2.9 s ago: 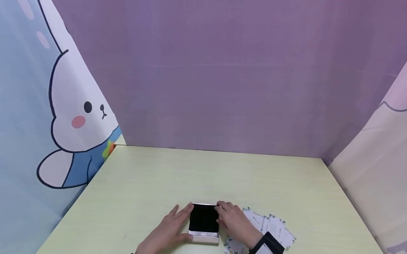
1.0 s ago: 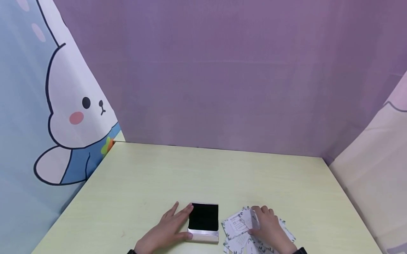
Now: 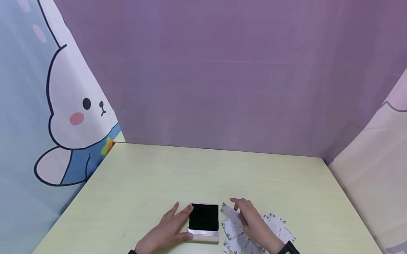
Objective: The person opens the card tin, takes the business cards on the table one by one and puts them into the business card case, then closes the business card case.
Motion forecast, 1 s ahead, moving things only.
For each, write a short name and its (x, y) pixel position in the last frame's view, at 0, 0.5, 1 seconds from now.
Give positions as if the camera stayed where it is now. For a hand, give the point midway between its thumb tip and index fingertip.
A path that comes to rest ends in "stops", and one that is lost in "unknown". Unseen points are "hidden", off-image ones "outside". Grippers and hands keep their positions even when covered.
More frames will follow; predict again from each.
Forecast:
floral business card: (232, 214) (220, 205) (208, 210)
right hand: (230, 203) (222, 193) (210, 197)

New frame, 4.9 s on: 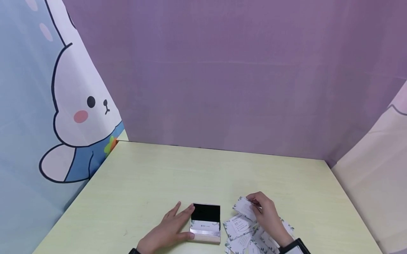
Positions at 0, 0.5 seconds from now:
floral business card: (246, 209) (232, 204)
right hand: (244, 197) (234, 194)

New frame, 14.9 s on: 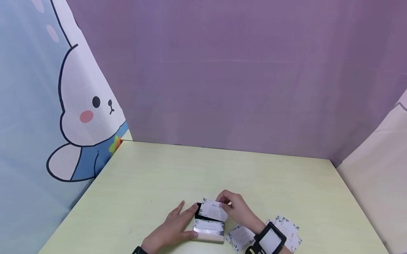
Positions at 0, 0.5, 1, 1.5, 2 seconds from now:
floral business card: (214, 210) (210, 217) (208, 223) stops
right hand: (217, 199) (213, 204) (210, 212) (208, 216) (220, 213)

